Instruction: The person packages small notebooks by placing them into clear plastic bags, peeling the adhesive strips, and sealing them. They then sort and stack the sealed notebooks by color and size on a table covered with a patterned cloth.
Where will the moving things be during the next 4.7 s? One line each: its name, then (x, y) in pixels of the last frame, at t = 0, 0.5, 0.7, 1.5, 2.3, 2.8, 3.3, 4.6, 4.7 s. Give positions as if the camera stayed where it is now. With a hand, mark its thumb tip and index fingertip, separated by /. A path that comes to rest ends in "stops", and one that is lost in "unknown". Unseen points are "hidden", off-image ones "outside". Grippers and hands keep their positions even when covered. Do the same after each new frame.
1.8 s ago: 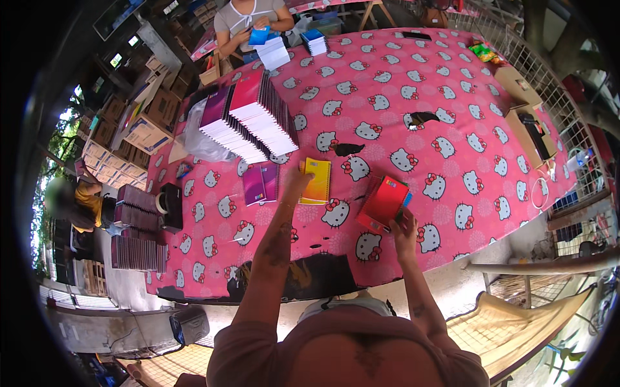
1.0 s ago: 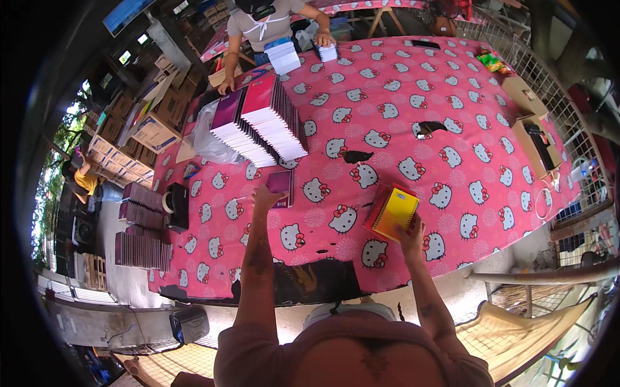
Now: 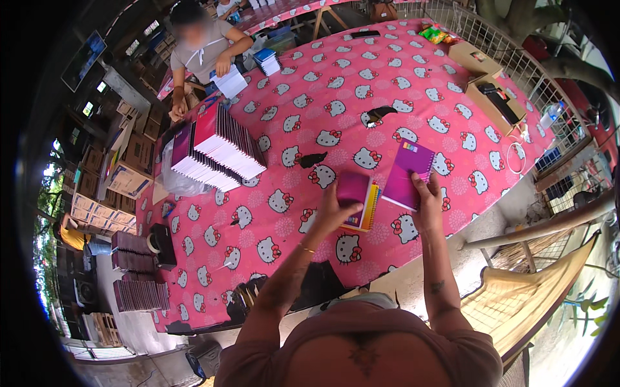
stack of small spiral notebooks: (355, 211) (353, 208) (336, 220) (271, 276) (273, 274) (270, 285) (221, 283) (201, 268) (203, 266)
yellow spiral notebook: (368, 208) (369, 194) hidden hidden hidden hidden hidden hidden hidden
purple spiral notebook: (408, 175) (351, 205) (335, 223) hidden hidden hidden hidden hidden hidden
clear plastic wrapper: hidden (230, 236) (230, 236) (230, 236) (230, 236) (230, 236) (230, 236) (221, 257) (224, 256)
left hand: (357, 202)/(342, 182) (353, 192)/(352, 184) (334, 217)/(331, 203) (281, 290)/(267, 264) (281, 293)/(262, 257) (271, 302)/(258, 279) (209, 303)/(211, 294) (191, 258)/(191, 255) (192, 253)/(192, 251)
right hand: (410, 177)/(410, 169) (359, 209)/(376, 188) (340, 214)/(356, 198) (266, 293)/(279, 260) (281, 287)/(279, 259) (285, 294)/(280, 265) (232, 281)/(238, 264) (208, 294)/(201, 279) (208, 293)/(201, 277)

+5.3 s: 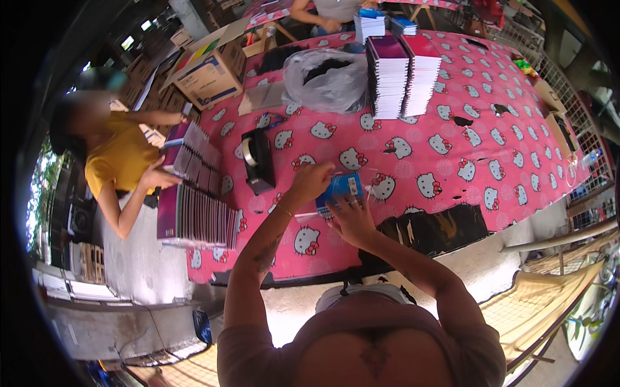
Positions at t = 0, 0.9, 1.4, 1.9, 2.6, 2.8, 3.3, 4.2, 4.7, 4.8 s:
stack of small spiral notebooks: (340, 193) (336, 192) (337, 196) (338, 195) (335, 196) (347, 181) (350, 186) (336, 190) (349, 192) (348, 193)
clear plastic wrapper: (336, 193) (334, 195) (334, 197) (334, 196) (332, 197) (347, 181) (350, 183) (333, 187) (346, 187) (346, 188)
left hand: (328, 178)/(331, 172) (334, 200)/(335, 190) (250, 176)/(251, 180) (267, 193)/(266, 198) (354, 216)/(351, 204) (328, 196)/(327, 185) (295, 169)/(296, 161) (300, 188)/(301, 179) (335, 180)/(342, 174) (338, 182)/(347, 174)
right hand: (332, 224)/(330, 204) (346, 213)/(343, 193) (350, 214)/(346, 197) (351, 213)/(348, 197) (334, 181)/(337, 178) (359, 143)/(355, 162) (366, 176)/(357, 161) (332, 203)/(328, 184) (366, 209)/(354, 186) (361, 213)/(348, 192)

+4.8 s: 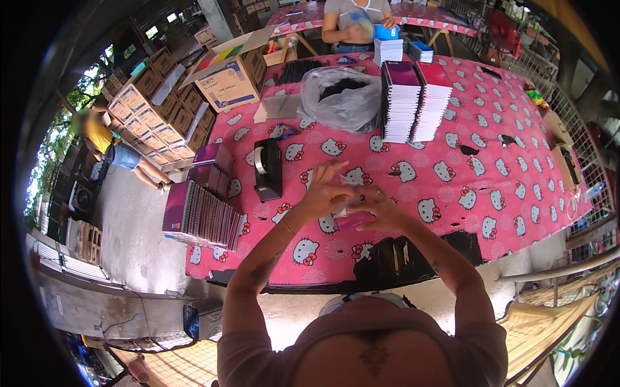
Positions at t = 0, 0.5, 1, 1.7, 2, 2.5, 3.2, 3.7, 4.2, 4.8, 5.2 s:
clear plastic wrapper: (350, 205) (347, 200) (348, 208) (347, 206) (347, 209) (355, 203) (347, 206) (345, 206) (362, 200) (356, 207) (343, 210)
left hand: (344, 198)/(353, 192) (341, 199)/(343, 188) (343, 218)/(342, 195) (348, 211)/(342, 197) (338, 207)/(337, 197) (292, 171)/(282, 167) (314, 189)/(311, 183) (337, 191)/(333, 191) (353, 219)/(337, 196) (259, 181)/(251, 179) (254, 200)/(252, 199)
right hand: (362, 230)/(351, 208) (352, 192)/(345, 184) (354, 216)/(348, 197) (350, 213)/(347, 197) (349, 207)/(346, 196) (357, 196)/(358, 184) (351, 198)/(353, 186) (348, 198)/(351, 181) (374, 211)/(360, 204) (360, 206)/(362, 187) (336, 220)/(336, 203)

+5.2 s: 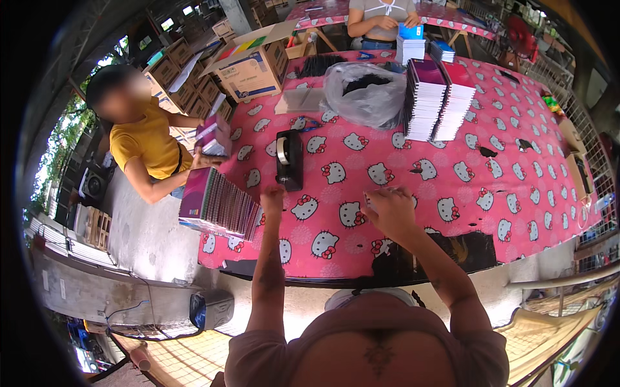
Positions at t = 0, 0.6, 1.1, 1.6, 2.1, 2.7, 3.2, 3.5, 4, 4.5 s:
stack of small spiral notebooks: (376, 205) (387, 204) (392, 204) (386, 204) (387, 205) (389, 203) (387, 203) (389, 204) (392, 203) (272, 216)
clear plastic wrapper: (374, 202) (387, 201) (392, 200) (386, 198) (388, 202) (389, 202) (387, 202) (389, 203) (392, 203) (272, 216)
left hand: (283, 187)/(280, 187) (367, 191)/(372, 187) (394, 195)/(402, 185) (379, 197)/(381, 182) (386, 202)/(388, 191) (295, 165)/(288, 162) (278, 177)/(275, 180) (390, 194)/(387, 188) (362, 183)/(362, 172) (255, 213)/(252, 203)
right hand: (366, 212)/(368, 195) (386, 206)/(398, 185) (390, 227)/(390, 208) (391, 194)/(391, 171) (395, 210)/(395, 191) (397, 197)/(399, 186) (397, 199)/(398, 186) (397, 199)/(401, 182) (401, 213)/(413, 194) (324, 228)/(308, 205)

